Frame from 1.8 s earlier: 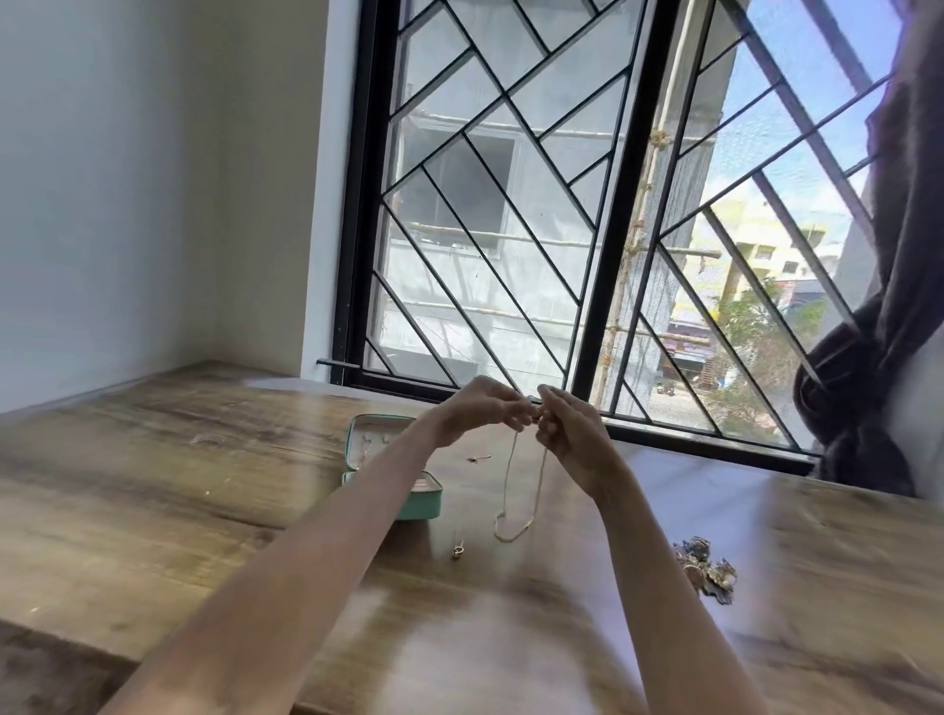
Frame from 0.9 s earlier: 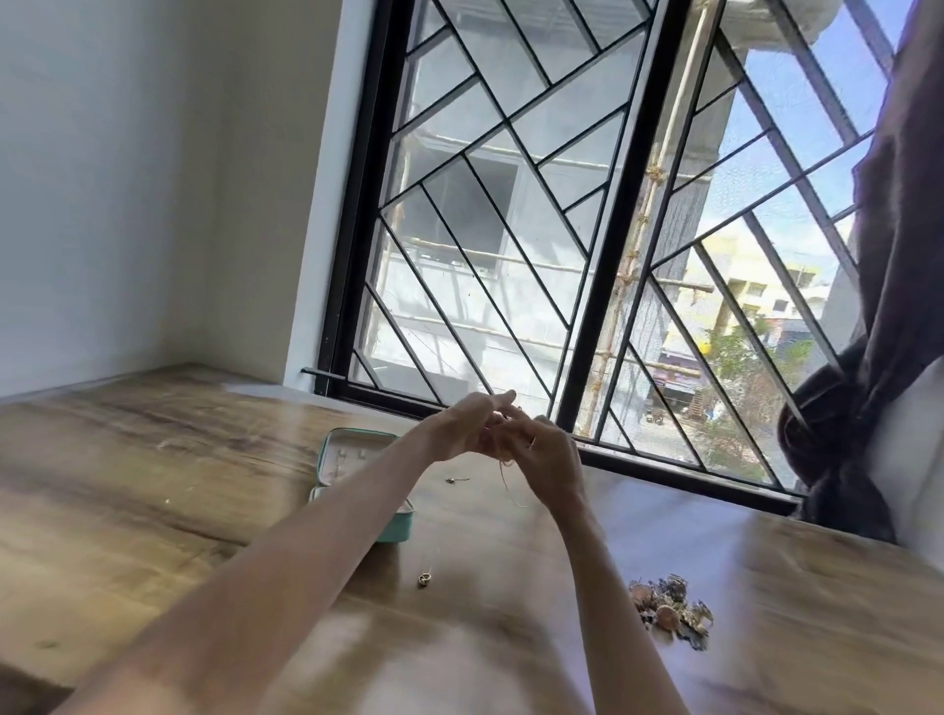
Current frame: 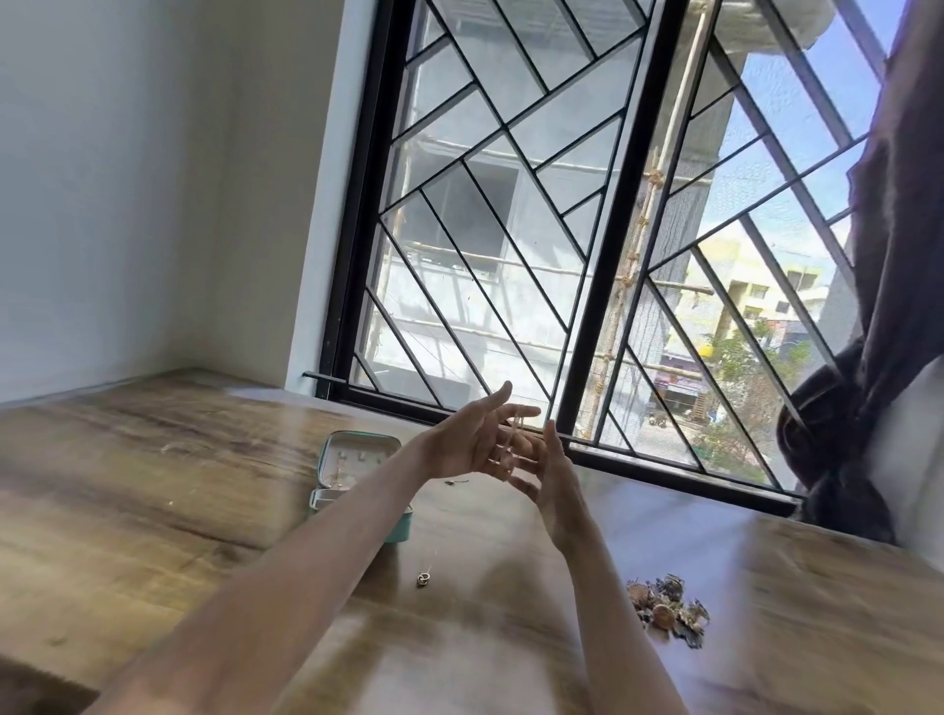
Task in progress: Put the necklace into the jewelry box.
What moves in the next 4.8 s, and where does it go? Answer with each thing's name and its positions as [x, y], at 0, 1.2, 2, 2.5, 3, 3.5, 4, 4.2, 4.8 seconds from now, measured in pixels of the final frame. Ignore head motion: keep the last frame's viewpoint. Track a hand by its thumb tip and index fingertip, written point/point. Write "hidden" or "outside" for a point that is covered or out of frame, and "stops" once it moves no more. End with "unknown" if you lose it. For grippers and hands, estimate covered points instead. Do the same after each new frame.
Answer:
gold chain necklace: [512, 447] [506, 452] [477, 446] [435, 456] [388, 448] [327, 456] [337, 453] [341, 452] [298, 454]
left hand: [514, 387]/[542, 424] [502, 423]/[497, 436] [465, 421]/[469, 430] [350, 412]/[354, 405] [352, 435]/[345, 438] [345, 416]/[351, 416] [347, 412]/[354, 408] [350, 413]/[357, 409] [346, 417]/[354, 421]
right hand: [542, 424]/[503, 439] [542, 429]/[546, 441] [496, 434]/[489, 443] [440, 409]/[442, 428] [402, 411]/[399, 425] [343, 422]/[343, 437] [349, 424]/[347, 437] [345, 422]/[340, 436] [315, 411]/[303, 422]

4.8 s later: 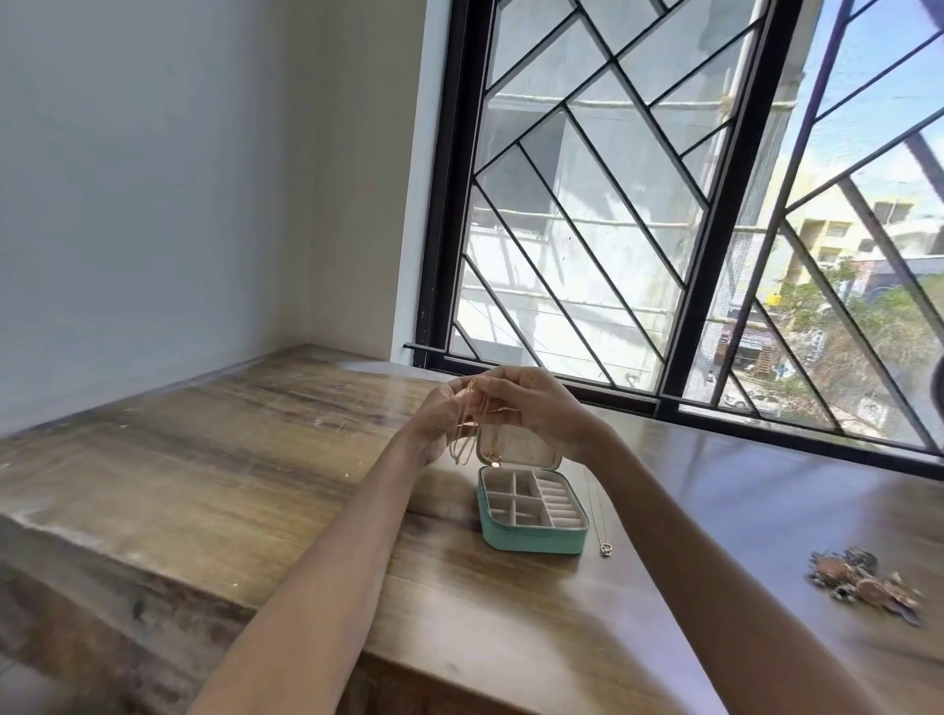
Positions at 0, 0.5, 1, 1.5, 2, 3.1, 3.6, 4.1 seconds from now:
gold chain necklace: [468, 427] [504, 423] [522, 442] [534, 442] [538, 440] [535, 442] [532, 443] [521, 441]
right hand: [480, 384]/[469, 395] [518, 384]/[513, 403] [516, 403]/[518, 412] [526, 393]/[527, 396] [534, 400]/[538, 397] [528, 403]/[524, 400] [547, 409]/[551, 407] [527, 433]/[543, 441]

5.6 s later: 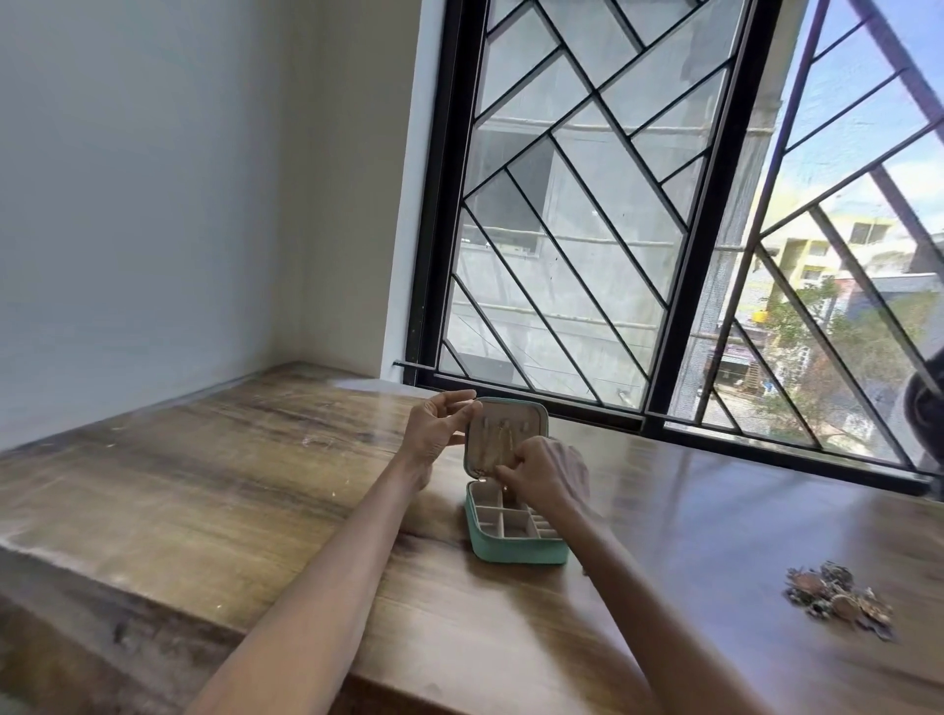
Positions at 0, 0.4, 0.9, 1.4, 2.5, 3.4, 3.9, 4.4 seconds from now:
thin pendant necklace: [588, 555] [588, 555] [588, 555] [588, 555] [588, 555] [588, 555] [588, 555] [584, 524]
left hand: [479, 406]/[476, 397] [479, 406]/[474, 396] [481, 406]/[475, 397] [480, 406]/[473, 394] [473, 413]/[480, 422] [488, 429]/[483, 416] [573, 419]/[571, 417] [581, 425]/[580, 428]
right hand: [490, 462]/[512, 471] [496, 464]/[510, 470] [502, 432]/[510, 427] [510, 437]/[502, 437] [562, 447]/[555, 451] [550, 467]/[544, 459] [611, 463]/[595, 454] [568, 468]/[578, 463]

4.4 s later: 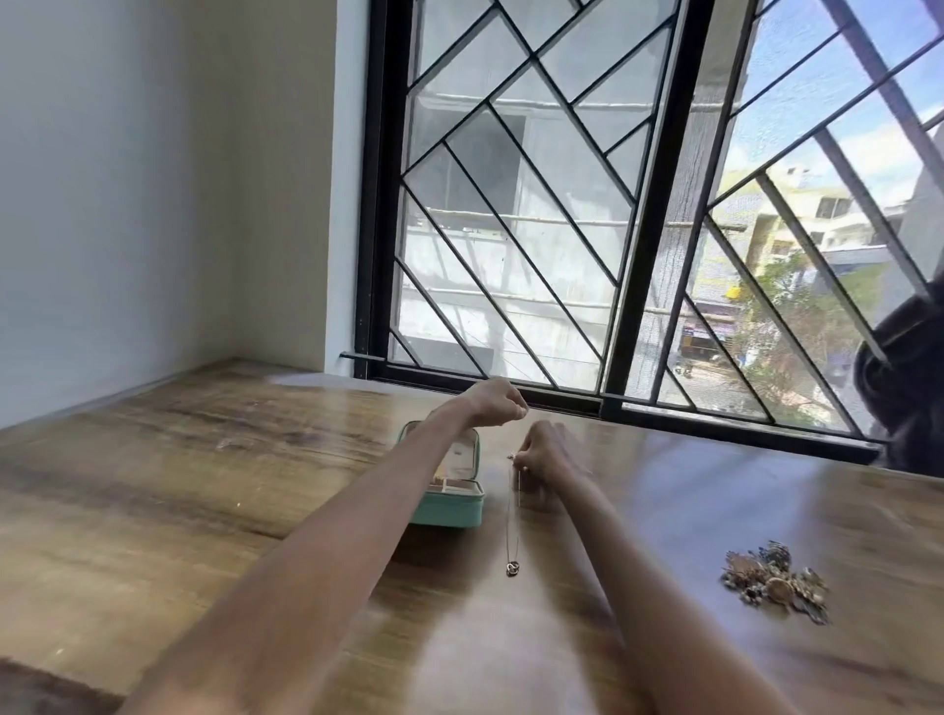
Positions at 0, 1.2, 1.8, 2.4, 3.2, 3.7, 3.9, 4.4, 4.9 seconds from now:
thin pendant necklace: [513, 519] [526, 433] [536, 388] [564, 407] [555, 374] [564, 360] [560, 358] [532, 399] [537, 403]
left hand: [519, 413]/[521, 415] [523, 329]/[525, 337] [491, 295]/[496, 299] [551, 344]/[563, 362] [552, 313]/[572, 355] [544, 350]/[555, 348] [534, 343]/[548, 329] [554, 352]/[560, 341] [537, 346]/[547, 334]
right hand: [511, 457]/[523, 451] [544, 345]/[564, 354] [546, 389]/[550, 400] [537, 366]/[535, 368] [563, 335]/[537, 356] [588, 334]/[592, 356] [579, 349]/[586, 369] [561, 349]/[542, 360] [553, 364]/[543, 366]

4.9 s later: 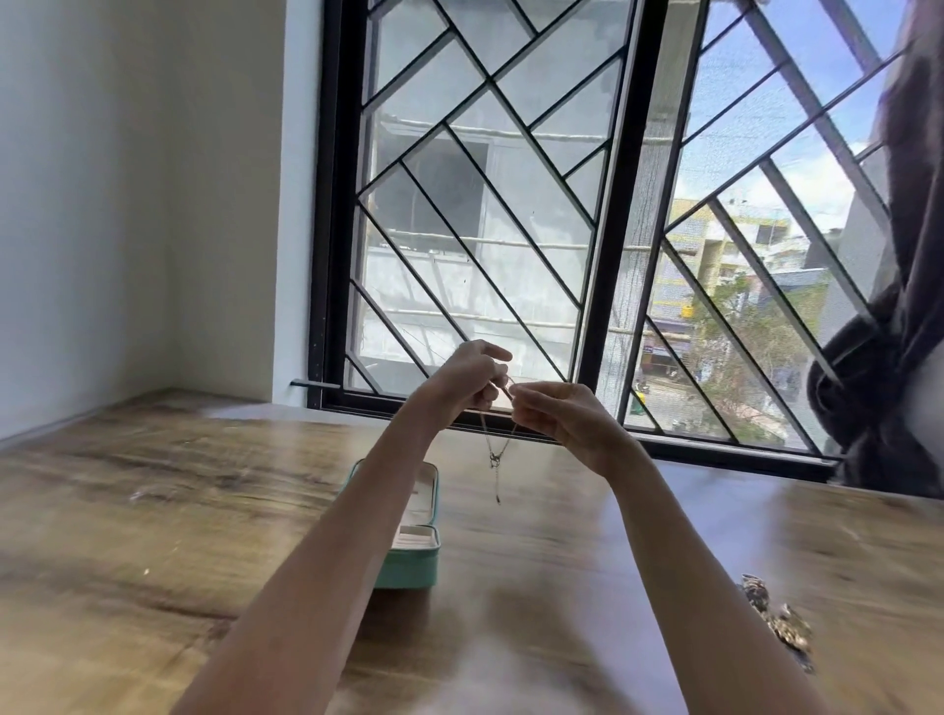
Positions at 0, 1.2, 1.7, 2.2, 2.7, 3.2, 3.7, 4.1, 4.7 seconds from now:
teal jewelry box: [406, 529] [406, 529] [406, 529] [406, 529] [387, 523] [395, 510] stops
thin pendant necklace: [497, 442] [486, 435] [495, 452] [445, 463] [418, 427] [420, 462] [418, 463] [440, 460] [424, 474]
left hand: [499, 373]/[509, 360] [494, 370]/[495, 358] [428, 376]/[431, 372] [368, 458]/[361, 475] [378, 435]/[379, 430] [374, 423]/[373, 418] stops
right hand: [516, 392]/[506, 395] [502, 382]/[497, 376] [481, 374]/[474, 383] [443, 373]/[442, 385] [421, 345]/[418, 356] [411, 408]/[410, 417] [415, 420]/[420, 433] [428, 386]/[426, 401] [425, 438]/[420, 445]

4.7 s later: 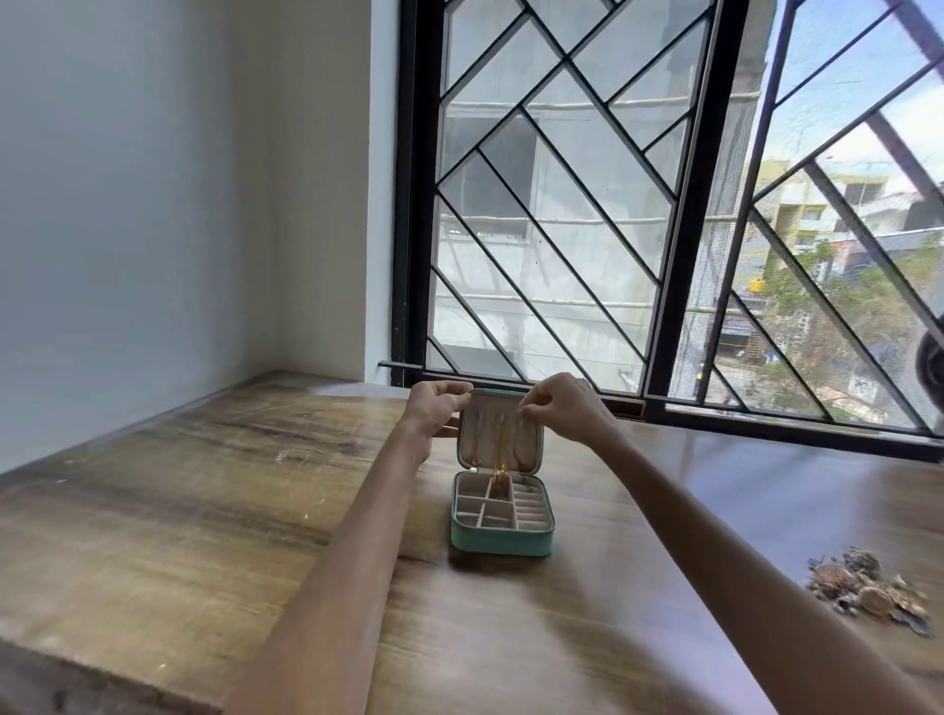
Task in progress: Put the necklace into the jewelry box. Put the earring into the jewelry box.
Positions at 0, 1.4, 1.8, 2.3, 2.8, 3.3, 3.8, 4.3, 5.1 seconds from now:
teal jewelry box: [501, 473] [509, 471] [512, 471] [511, 474] [513, 476] [521, 475] [528, 483] stops
left hand: [474, 396]/[475, 390] [475, 397]/[475, 388] [477, 398]/[476, 386] [474, 408]/[482, 410] [485, 415]/[473, 419] [507, 427]/[490, 423] [564, 418]/[557, 382] [791, 516]/[792, 494] [812, 506]/[805, 519]
right hand: [523, 410]/[518, 417] [544, 410]/[544, 413] [539, 434]/[536, 443] [539, 450]/[562, 442] [543, 466]/[568, 449] [556, 463]/[568, 452] [589, 455]/[582, 450] [821, 515]/[792, 504] [825, 518]/[811, 507]

